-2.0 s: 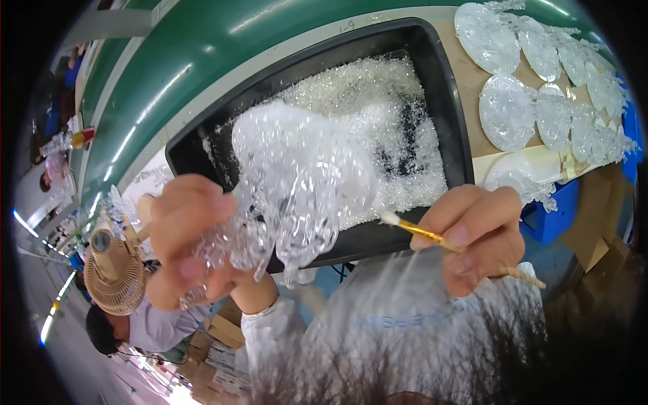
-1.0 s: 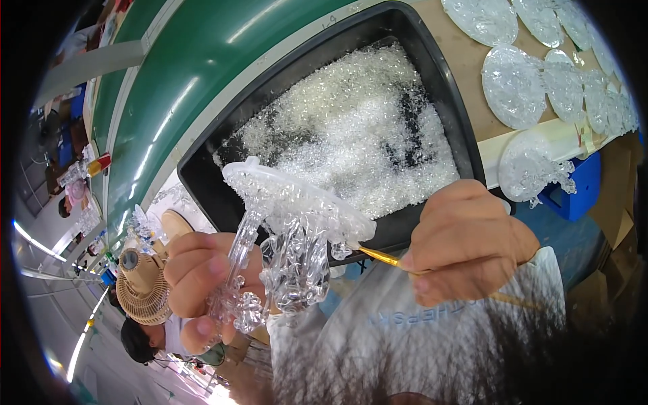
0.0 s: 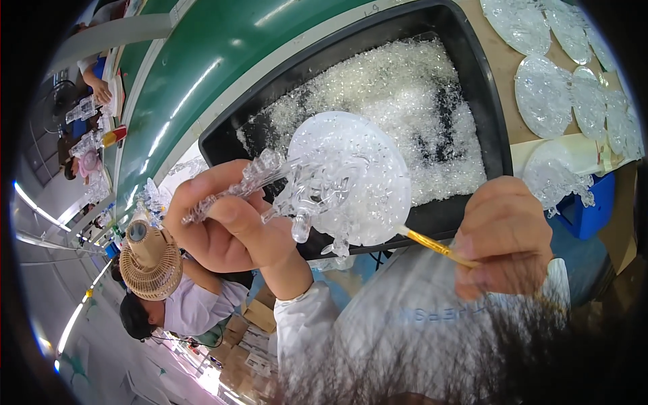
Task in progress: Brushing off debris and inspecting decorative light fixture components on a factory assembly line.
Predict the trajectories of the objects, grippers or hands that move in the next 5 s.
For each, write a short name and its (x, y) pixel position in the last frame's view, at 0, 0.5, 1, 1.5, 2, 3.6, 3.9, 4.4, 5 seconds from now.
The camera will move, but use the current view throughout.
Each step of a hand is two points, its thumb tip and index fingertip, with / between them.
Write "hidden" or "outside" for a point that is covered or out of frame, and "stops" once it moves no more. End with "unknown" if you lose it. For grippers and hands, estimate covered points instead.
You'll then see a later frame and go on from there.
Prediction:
small wooden-handled paintbrush: (474, 265) (443, 254) (432, 246) (431, 246) (430, 248) hidden hidden (568, 174) (527, 174)
clear cross ornament on round base: (339, 182) (342, 183) (342, 181) (342, 179) (343, 179) (226, 272) (255, 256) (274, 168) (325, 200)
left hand: (207, 209)/(188, 177) (228, 202)/(198, 170) (235, 204)/(209, 183) (248, 217)/(213, 192) (248, 223)/(213, 195) (311, 318)/(314, 328) (308, 308)/(328, 325) (168, 220)/(132, 227) (198, 175)/(178, 164)
right hand: (452, 262)/(476, 267) (429, 251)/(437, 254) (418, 243)/(426, 241) (416, 243)/(424, 243) (415, 242)/(412, 237) (344, 125)/(189, 158) (392, 144)/(259, 198) (575, 157)/(566, 141) (589, 167)/(540, 154)

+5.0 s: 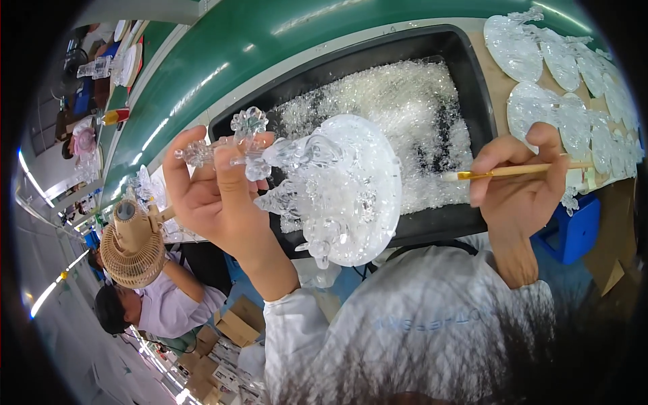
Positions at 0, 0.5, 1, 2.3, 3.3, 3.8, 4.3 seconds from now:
small wooden-handled paintbrush: (518, 170) (519, 177) (519, 180) (591, 263) (567, 219) (570, 221) (572, 220)
clear cross ornament on round base: (336, 186) (340, 187) (346, 188) (601, 234) (562, 181) stops
left hand: (220, 140)/(196, 131) (224, 141)/(203, 129) (231, 141)/(209, 125) (625, 227)/(636, 219) (546, 63)/(539, 38) (507, 26)/(496, 7) (499, 12)/outside
right hand: (572, 163)/(529, 150) (530, 165)/(490, 161) (538, 171)/(487, 160) (602, 261)/(599, 218) (573, 207)/(571, 191) (576, 208)/(575, 193) (578, 207)/(577, 193)

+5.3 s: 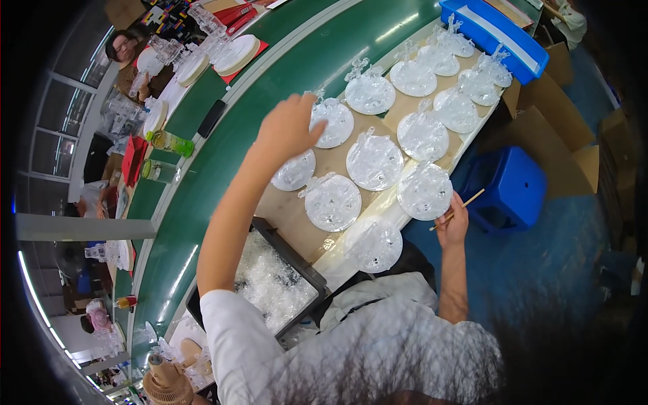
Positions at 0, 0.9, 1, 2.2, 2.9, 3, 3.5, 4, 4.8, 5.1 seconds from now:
clear cross ornament on round base: (424, 191) (433, 192) (432, 193) (439, 195) (439, 194) (440, 193) (432, 193) (425, 193) (414, 194) (409, 193)
clear cross ornament on round base: (333, 202) (333, 202) (333, 202) (330, 191) (321, 185) stops
left hand: (321, 123)/(309, 104) (348, 219)/(341, 185) (365, 250)/(354, 223) (349, 225)/(339, 224) (343, 222)/(332, 215) (346, 227)/(336, 210) (361, 147)/(347, 133) (352, 137)/(343, 134) (356, 134)/(345, 131) (357, 140)/(341, 130)
right hand: (454, 196)/(444, 188) (452, 196)/(442, 187) (450, 196)/(440, 187) (452, 197)/(441, 189) (451, 197)/(441, 188) (451, 197)/(441, 188) (449, 195)/(438, 187) (445, 196)/(443, 182) (436, 203)/(441, 182) (440, 202)/(443, 183)

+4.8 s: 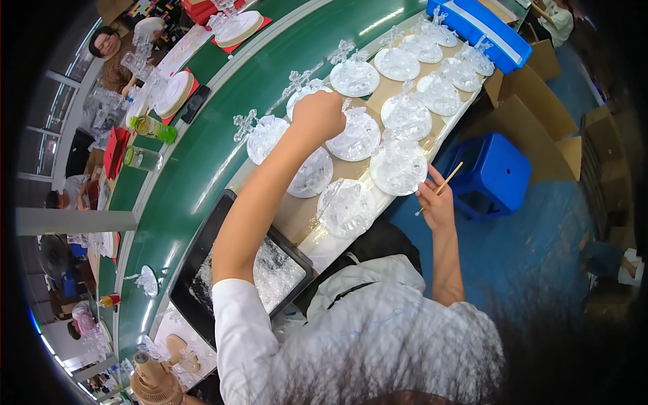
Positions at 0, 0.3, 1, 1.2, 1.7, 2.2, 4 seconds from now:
small wooden-handled paintbrush: (439, 188) (441, 189) (440, 183) (437, 183) (468, 197) (382, 222) (556, 272)
clear cross ornament on round base: (398, 167) (393, 166) (380, 167) (366, 167) stops
clear cross ornament on round base: (148, 280) (148, 280) (148, 280) (148, 280) (148, 280) (155, 251) (229, 276)
left hand: (339, 116)/(328, 114) (340, 121)/(325, 111) (278, 240)/(271, 233) (263, 242)/(260, 232) (144, 233)/(126, 236) (138, 231)/(138, 231) (221, 270)/(212, 262)
right hand: (418, 185)/(423, 165) (423, 184)/(425, 166) (425, 179)/(426, 160) (424, 179)/(427, 159) (459, 178)/(455, 167) (377, 230)/(356, 221) (528, 328)/(514, 311)

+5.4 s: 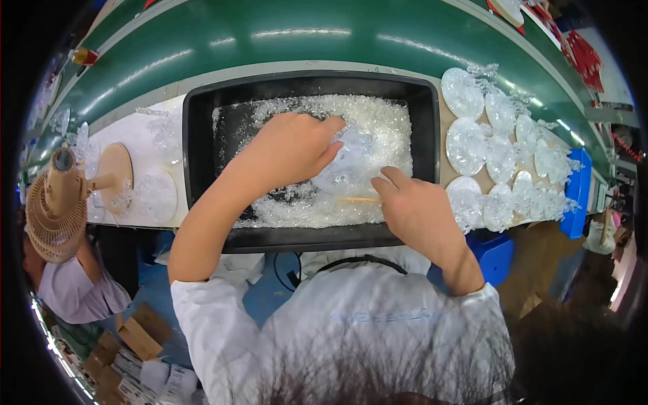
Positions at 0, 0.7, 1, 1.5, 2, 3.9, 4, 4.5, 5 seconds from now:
small wooden-handled paintbrush: (373, 200) (407, 154) (386, 118) (383, 137) (417, 177) (372, 148) (377, 148) stops
left hand: (334, 144)/(335, 126) (354, 147)/(362, 131) (350, 150)/(358, 136) (337, 152)/(348, 136) (331, 150)/(339, 131) (306, 169)/(312, 146) (317, 205)/(313, 175) (333, 193)/(330, 165) (334, 224)/(337, 191)
right hand: (391, 203)/(389, 197) (417, 174)/(405, 155) (396, 128)/(386, 109) (396, 156)/(375, 135) (416, 184)/(404, 158) (380, 151)/(373, 137) (385, 151)/(380, 138) stops

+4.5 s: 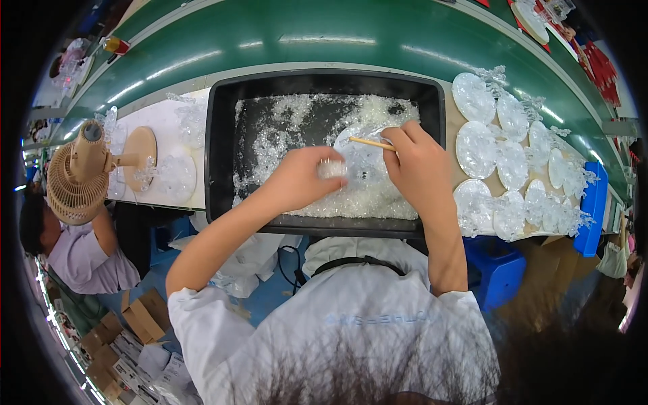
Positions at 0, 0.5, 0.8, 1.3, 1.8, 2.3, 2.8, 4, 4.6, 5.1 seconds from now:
small wooden-handled paintbrush: (387, 146) (385, 145) (394, 138) (394, 136) (393, 137) (381, 149) (397, 192) (428, 193) (435, 188) (380, 182)
clear cross ornament on round base: (362, 154) (363, 157) (370, 148) (369, 143) (369, 139) (364, 139) (368, 139) (368, 139) (340, 152) (327, 152)
left hand: (340, 186)/(339, 159) (339, 216)/(344, 184) (347, 215)/(370, 198) (334, 206)/(344, 203) (344, 173)/(358, 163) (325, 172)/(321, 167) (337, 153)/(327, 150) (374, 121)/(370, 100) (299, 144)/(311, 142) (287, 183)/(294, 141)
right hand: (391, 149)/(387, 138) (389, 147)/(387, 138) (398, 138)/(399, 133) (399, 136)/(400, 131) (395, 140)/(396, 129) (395, 145)/(393, 137) (395, 158)/(392, 143) (414, 163)/(399, 161) (423, 170)/(411, 153) (379, 173)/(362, 147)

